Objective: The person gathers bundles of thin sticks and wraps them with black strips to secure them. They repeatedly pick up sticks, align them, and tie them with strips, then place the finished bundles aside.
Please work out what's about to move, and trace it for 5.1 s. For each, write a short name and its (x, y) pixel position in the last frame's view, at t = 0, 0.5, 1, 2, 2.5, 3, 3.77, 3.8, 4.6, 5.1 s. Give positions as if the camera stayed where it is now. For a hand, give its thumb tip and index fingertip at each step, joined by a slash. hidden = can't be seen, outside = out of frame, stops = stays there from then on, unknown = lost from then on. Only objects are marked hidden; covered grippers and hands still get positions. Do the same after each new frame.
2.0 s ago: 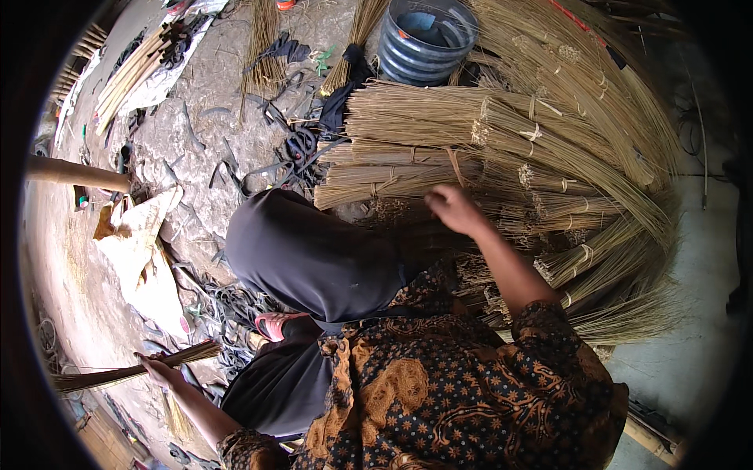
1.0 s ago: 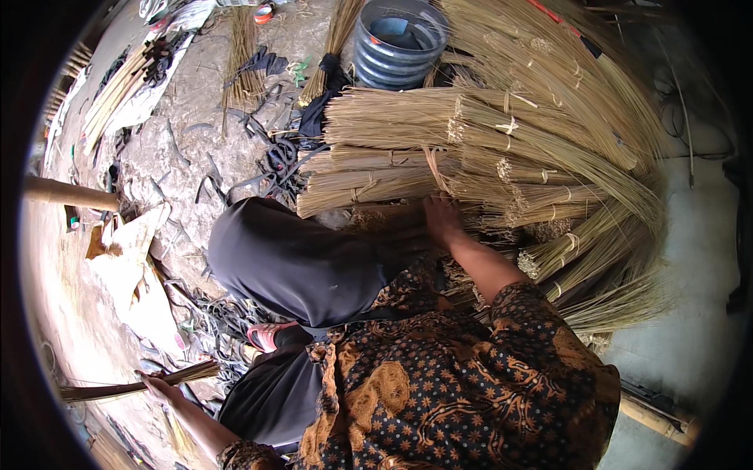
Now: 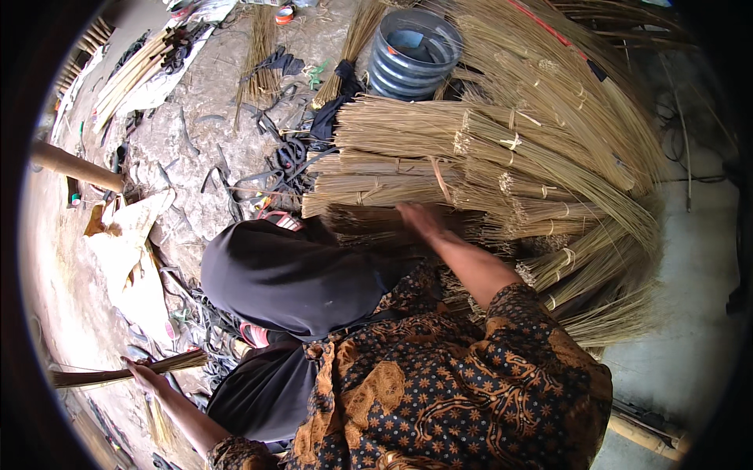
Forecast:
loose greenish stick bundle: (115, 375) (109, 413) (129, 442) (108, 389) (111, 385) (109, 376) (126, 173) (127, 171) (123, 239) (147, 159)
tied golden-brown stick bundle: (406, 221) (108, 110) (216, 115) (245, 124) (242, 120) (234, 113) (237, 107) stops
left hand: (123, 353)/(139, 357) (114, 386)/(127, 384) (128, 415)/(126, 406) (119, 373)/(135, 377) (124, 368)/(141, 375) (127, 358)/(143, 367) (187, 227)/(196, 235) (191, 223)/(200, 234) (164, 216)/(173, 222) (183, 171)/(191, 183)
right hand: (393, 216)/(398, 210) (130, 124)/(140, 103) (189, 171)/(183, 174) (205, 172)/(193, 168) (199, 174)/(192, 174) (200, 154)/(191, 144) (163, 202)/(169, 170) (159, 204)/(171, 179) (181, 232)/(176, 193) (210, 225)/(207, 218)

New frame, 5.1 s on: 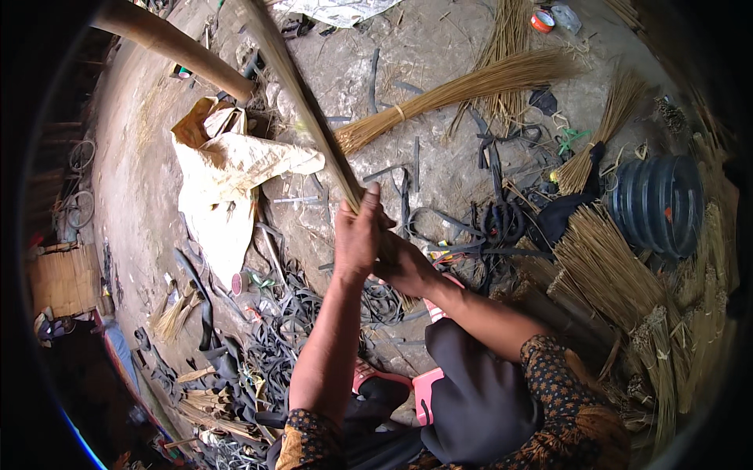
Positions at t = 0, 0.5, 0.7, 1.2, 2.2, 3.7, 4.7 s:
loose greenish stick bundle: (315, 123) (445, 121) (454, 122) stops
tan stick bundle: (602, 132) (602, 132) (602, 132) (607, 134) (291, 181) (327, 181) (385, 189)
left hand: (375, 184)/(376, 204) (400, 238)/(407, 238) (361, 274)/(369, 273) (334, 302)/(338, 306) (343, 196)/(342, 206) (370, 269)/(365, 277) (406, 251)/(410, 250)
right hand: (373, 265)/(371, 248) (448, 192)/(465, 190) (526, 152)/(555, 149) (584, 148)/(579, 154) (356, 299)/(360, 282) (526, 156)/(515, 152) (402, 238)/(399, 237)

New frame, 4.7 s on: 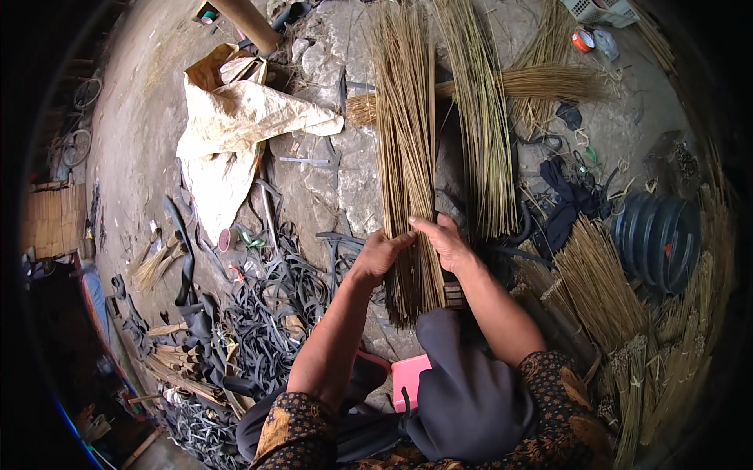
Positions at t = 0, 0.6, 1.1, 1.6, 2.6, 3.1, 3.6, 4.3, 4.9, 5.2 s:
tan stick bundle: (407, 164) (402, 165) (319, 160) (391, 158) (408, 189) (403, 191) (413, 147) (399, 140) (349, 161) (335, 180)
left hand: (412, 232)/(416, 232) (406, 235)/(410, 243) (349, 231)/(346, 245) (406, 279)/(396, 274) (418, 198)/(396, 175) (412, 190)/(396, 189) (416, 173)/(400, 174) (423, 240)/(421, 218) (356, 228)/(343, 225) (348, 245)/(334, 244)
right hand: (410, 218)/(406, 217) (410, 224)/(409, 225) (458, 178)/(461, 180) (428, 176)/(408, 115) (364, 209)/(361, 154) (357, 197)/(344, 169) (365, 153)/(360, 141) (384, 153)/(373, 136) (376, 236)/(384, 231) (384, 272)/(386, 270)

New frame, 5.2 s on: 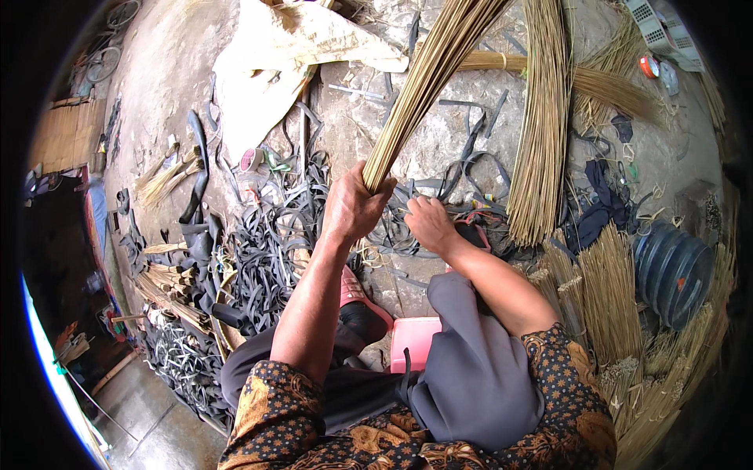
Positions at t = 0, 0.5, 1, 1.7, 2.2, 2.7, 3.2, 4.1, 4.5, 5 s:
tan stick bundle: (412, 106) (422, 71) (426, 236) (387, 335) (443, 314) (448, 257) (374, 304) (412, 230) (348, 283) (480, 259)
black rubber strip: (406, 206) (385, 311) (297, 366) (328, 365) (336, 360) (317, 341) (327, 361) (299, 348) (319, 359) (332, 353)
left hand: (394, 182)/(377, 179) (341, 226)/(318, 222) (327, 305)/(264, 256) (341, 362)/(328, 341) (364, 352)/(344, 326) (351, 313)/(343, 296) (350, 373)/(338, 350) (341, 311)/(324, 290) (344, 364)/(332, 346) (368, 330)/(348, 308)
right hand: (412, 222)/(415, 221) (416, 280)/(413, 255) (341, 351)/(347, 350) (380, 371)/(398, 360) (395, 368)/(413, 340) (312, 353)/(330, 343) (401, 364)/(404, 353) (302, 359)/(317, 351) (391, 369)/(398, 359) (358, 369)/(374, 346)

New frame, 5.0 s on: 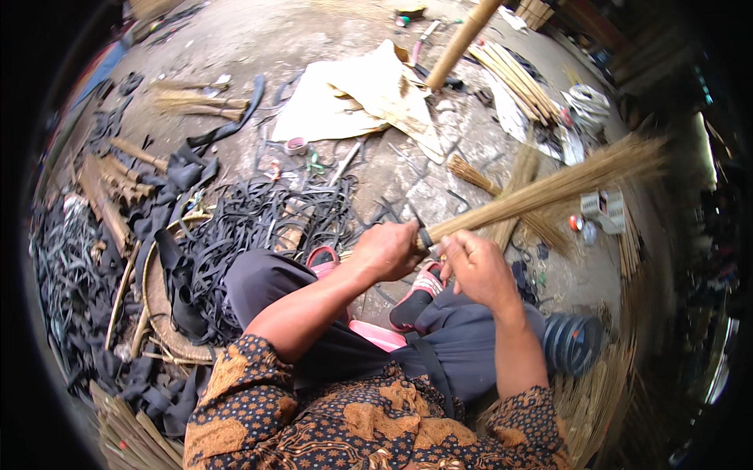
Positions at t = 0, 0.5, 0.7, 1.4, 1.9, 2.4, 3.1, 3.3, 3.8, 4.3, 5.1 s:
tan stick bundle: (512, 203) (470, 200) (474, 203) (508, 164) (512, 192) (495, 208) (460, 158) (449, 156) (427, 153) (409, 169) (384, 135)
black rubber strip: (424, 237) (409, 230) (410, 232) (431, 221) (430, 226) (424, 231) (423, 207) (418, 205) (417, 218) (412, 273) (405, 242)
left hand: (419, 254)/(407, 239) (410, 234)/(401, 223) (425, 246)/(407, 229) (435, 221)/(419, 238) (431, 241)/(419, 226) (422, 246)/(413, 225) (427, 209)/(426, 214) (421, 205)/(419, 210) (436, 212)/(424, 196) (453, 176)/(445, 174) (417, 187)/(407, 198)
right hand: (448, 241)/(443, 246) (428, 244)/(423, 242) (443, 240)/(434, 251) (458, 272)/(449, 281) (461, 252)/(461, 231) (437, 227)/(446, 224) (433, 229)/(443, 222) (428, 219)/(435, 212) (402, 256)/(409, 223) (384, 295)/(381, 285) (402, 278)/(417, 258)

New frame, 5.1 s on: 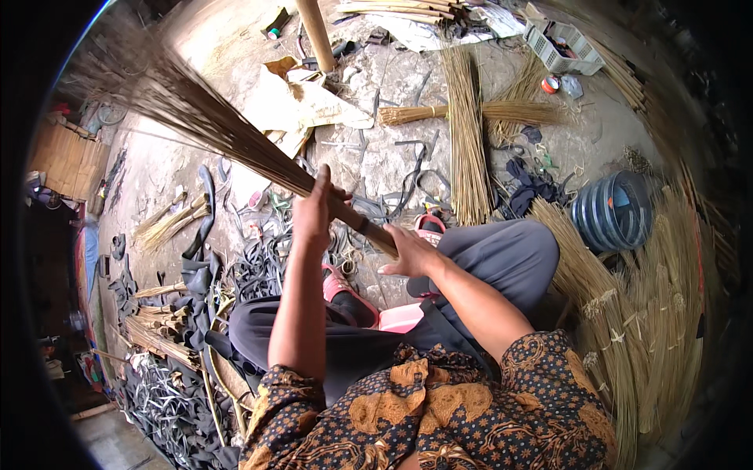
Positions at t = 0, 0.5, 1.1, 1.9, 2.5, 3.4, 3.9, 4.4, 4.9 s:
tan stick bundle: (271, 162) (299, 170) (173, 224) stops
black rubber strip: (362, 226) (244, 228) (122, 233) hidden hidden hidden hidden hidden hidden
tied greenish stick bundle: hidden hidden hidden (618, 380) (618, 380) (622, 372) (642, 358) (507, 72) (364, 71)
left hand: (328, 178)/(335, 190) (291, 182)/(257, 166) (309, 191)/(302, 180) (344, 225)/(339, 213) (344, 237)/(337, 233) (339, 245)/(333, 243) (360, 222)/(357, 216) (527, 155)/(496, 96) (400, 104)/(393, 115)
right hand: (385, 257)/(391, 229) (382, 265)/(383, 247) (319, 229)/(314, 209) (600, 318)/(593, 317) (607, 395)/(600, 397) (627, 338)/(619, 337) (657, 336)/(655, 324) (425, 209)/(446, 178) (374, 254)/(389, 234)

